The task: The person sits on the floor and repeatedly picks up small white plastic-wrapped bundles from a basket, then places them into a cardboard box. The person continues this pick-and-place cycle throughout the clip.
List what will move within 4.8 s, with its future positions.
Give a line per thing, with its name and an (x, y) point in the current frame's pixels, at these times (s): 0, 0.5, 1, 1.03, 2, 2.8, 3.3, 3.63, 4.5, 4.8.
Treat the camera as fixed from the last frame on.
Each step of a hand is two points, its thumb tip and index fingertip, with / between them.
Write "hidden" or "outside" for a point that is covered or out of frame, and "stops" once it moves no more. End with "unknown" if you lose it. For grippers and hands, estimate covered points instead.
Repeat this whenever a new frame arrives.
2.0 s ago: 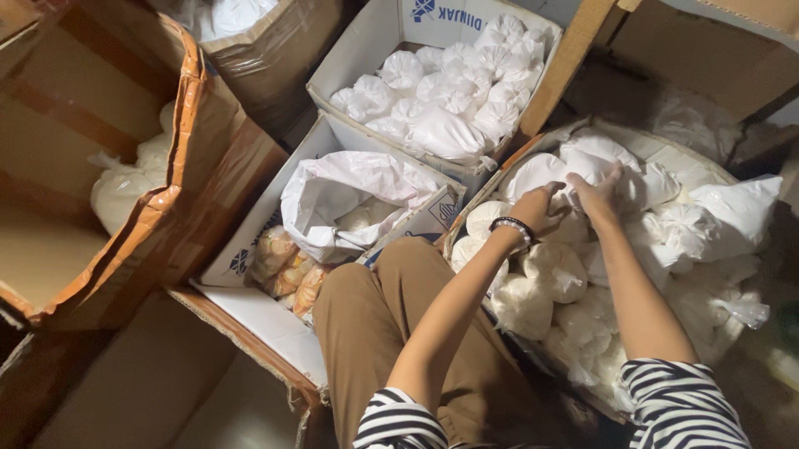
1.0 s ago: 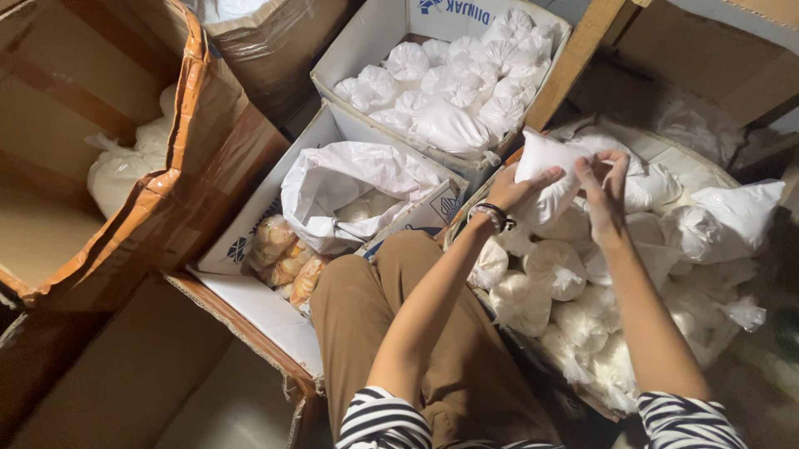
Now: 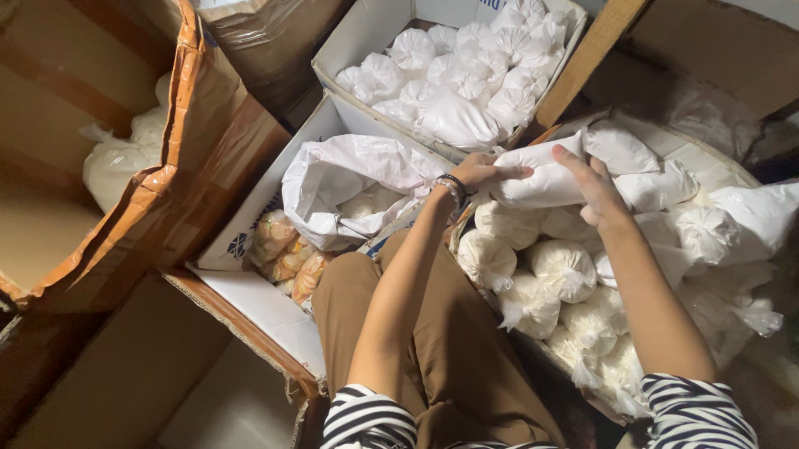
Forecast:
white plastic bag of powder: (539, 175) (517, 143) (507, 103) (507, 101) (488, 93) (484, 96) (490, 93) stops
white plastic bag of powder: hidden hidden (530, 172) (530, 172) (530, 172) (530, 172) (530, 172) (530, 172) (550, 171) (554, 164)
left hand: (528, 173)/(517, 179) (455, 100)/(476, 128) (485, 91)/(455, 80) (486, 90)/(455, 76) (475, 112)/(470, 88) (475, 136)/(460, 99) (491, 157)/(475, 124) (542, 197)/(535, 163) (532, 203)/(528, 176) (532, 202)/(522, 171)
right hand: (561, 150)/(577, 153) (553, 135)/(537, 132) (533, 118)/(544, 111) (531, 118)/(548, 111) (499, 114)/(503, 91) (483, 135)/(487, 99) (521, 154)/(538, 125) (552, 158)/(575, 149) (538, 152)/(558, 169) (547, 157)/(577, 154)

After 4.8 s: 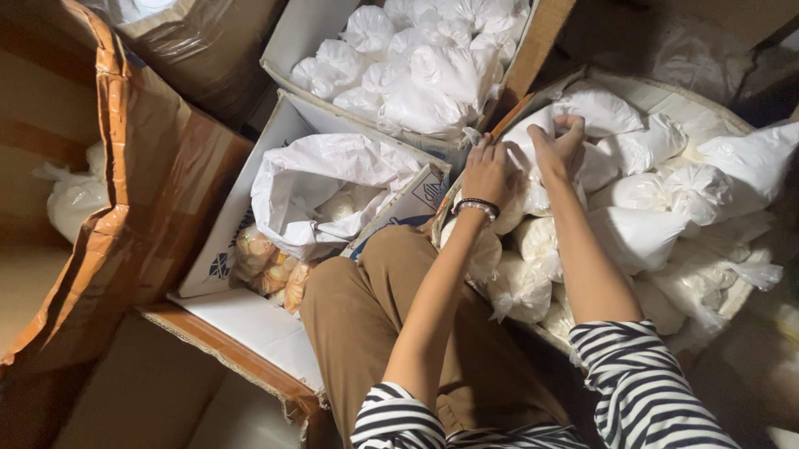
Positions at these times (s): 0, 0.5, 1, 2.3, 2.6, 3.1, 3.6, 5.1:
white plastic bag of powder: (527, 142) (530, 138) (511, 139) (472, 123) (473, 117) (462, 91) (456, 54) (460, 49)
left hand: (519, 171)/(505, 140) (525, 157)/(499, 129) (526, 149)/(513, 129) (461, 117)/(462, 116) (434, 115)/(451, 117) (417, 114)/(436, 98) (421, 72)/(430, 70) (453, 78)/(436, 55)
right hand: (528, 122)/(560, 114) (544, 135)/(557, 110) (524, 139)/(528, 100) (506, 130)/(507, 117) (506, 124)/(509, 114) (467, 140)/(511, 77) (472, 103)/(501, 37) (466, 56)/(489, 37)

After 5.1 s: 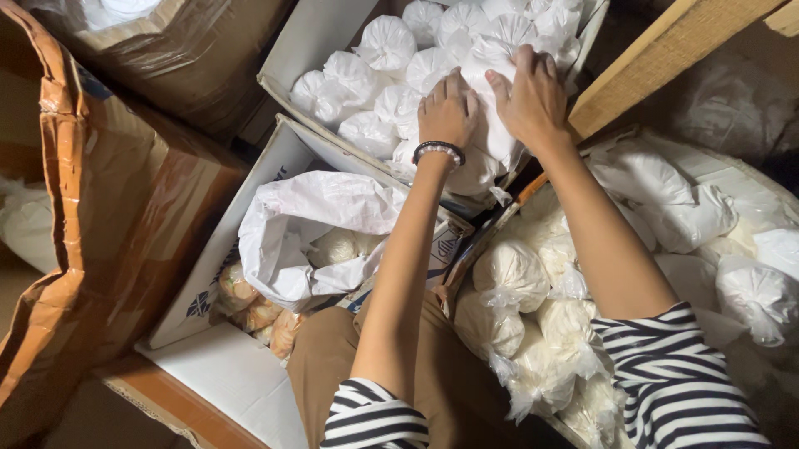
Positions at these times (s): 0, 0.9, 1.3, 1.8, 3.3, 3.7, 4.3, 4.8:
white plastic bag of powder: (757, 297) (757, 297) (757, 297) (757, 297) (757, 297) (728, 291) (665, 277) (619, 282)
left hand: (472, 95)/(454, 67) (478, 100)/(478, 66) (481, 108)/(472, 79) (487, 143)/(478, 102) (589, 292)/(605, 255) (618, 277)/(616, 259) (599, 241)/(591, 235) (566, 213)/(593, 223)
right hand: (490, 75)/(517, 55) (481, 90)/(504, 51) (481, 96)/(502, 55) (491, 152)/(503, 104) (670, 270)/(745, 266) (674, 276)/(698, 259) (635, 278)/(634, 274) (590, 281)/(596, 281)

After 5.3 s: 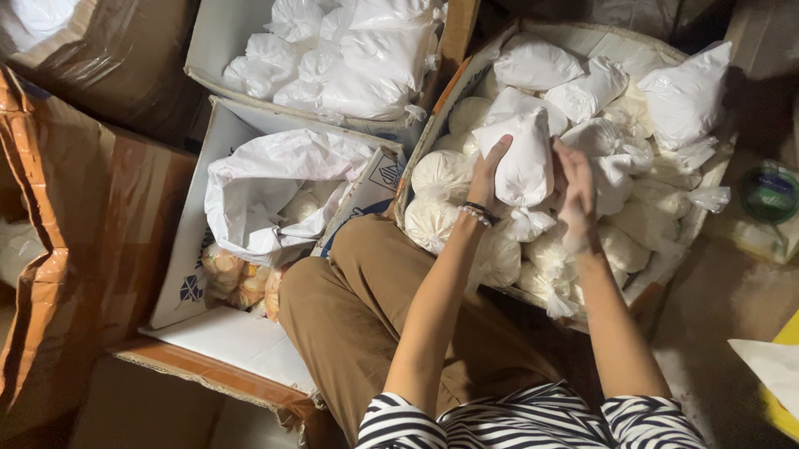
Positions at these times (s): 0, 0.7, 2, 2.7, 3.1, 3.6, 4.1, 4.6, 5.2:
white plastic bag of powder: (522, 158) (529, 164) (473, 128) (442, 105) (416, 79) (392, 54) (396, 13) outside outside
left hand: (505, 140)/(517, 132) (524, 143)/(527, 137) (433, 130)/(441, 129) (407, 112)/(411, 105) (385, 91)/(381, 85) (399, 76)/(365, 63) (397, 33)/(364, 30) outside outside
right hand: (555, 193)/(556, 146) (536, 157)/(550, 137) (507, 131)/(517, 120) (481, 127)/(494, 93) (449, 115)/(455, 58) (432, 87)/(425, 45) (419, 71)/(421, 18) (428, 32)/outside (441, 46)/outside

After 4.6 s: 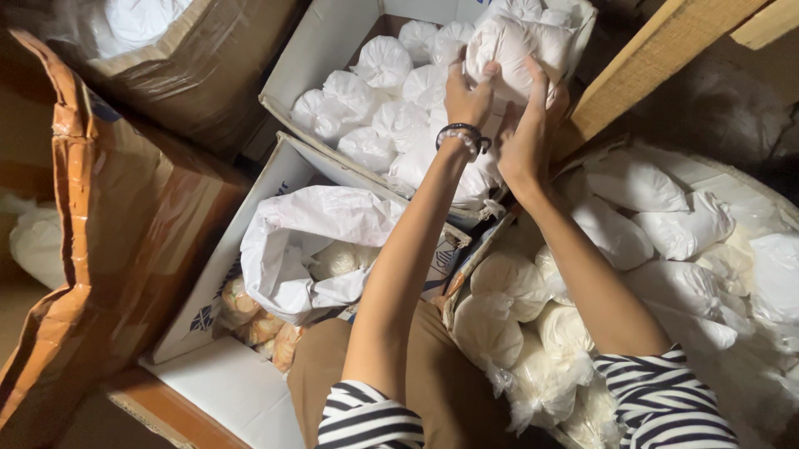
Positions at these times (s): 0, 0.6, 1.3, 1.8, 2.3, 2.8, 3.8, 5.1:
white plastic bag of powder: (516, 57) (539, 41) (540, 47) (536, 48) (538, 49) (536, 50) (521, 46) (521, 46)
left hand: (498, 57)/(463, 41) (510, 45)/(491, 40) (507, 56)/(482, 25) (508, 69)/(496, 30) (501, 69)/(491, 37) (499, 79)/(492, 43) (476, 128)/(489, 91) (510, 208)/(506, 183)
right hand: (512, 104)/(531, 61) (518, 116)/(539, 47) (529, 108)/(539, 46) (513, 76)/(531, 49) (508, 77)/(530, 52) (503, 80)/(527, 52) (489, 121)/(490, 86) (520, 207)/(510, 194)

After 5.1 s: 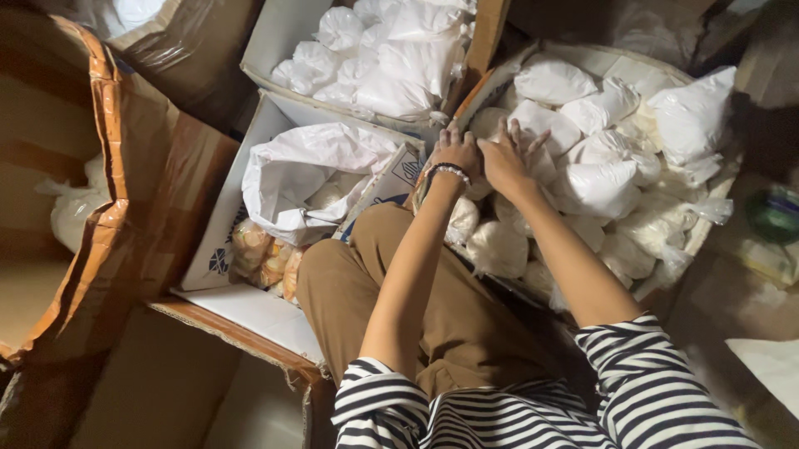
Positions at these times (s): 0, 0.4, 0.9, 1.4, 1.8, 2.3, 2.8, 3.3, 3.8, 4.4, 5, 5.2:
white plastic bag of powder: (599, 188) (599, 188) (599, 188) (608, 187) (606, 187) (591, 186) (578, 165) (559, 163) (521, 145) (485, 126) (413, 94) (400, 82)
left hand: (478, 151)/(471, 131) (532, 159)/(524, 129) (558, 197)/(560, 160) (553, 205)/(562, 168) (580, 227)/(562, 173) (591, 208)/(569, 162) (572, 175)/(557, 162) (561, 165)/(555, 161) (530, 151)/(520, 148) (476, 123)/(467, 122) (447, 107)/(411, 88) (443, 97)/(402, 72)
right hand: (483, 145)/(475, 137) (530, 165)/(524, 143) (578, 188)/(571, 174) (580, 192)/(647, 165) (588, 189)/(612, 179) (612, 172)/(625, 171) (614, 163)/(627, 146) (589, 166)/(612, 141) (561, 149)/(574, 125) (542, 126)/(562, 122) (470, 113)/(494, 68) (461, 103)/(479, 60)

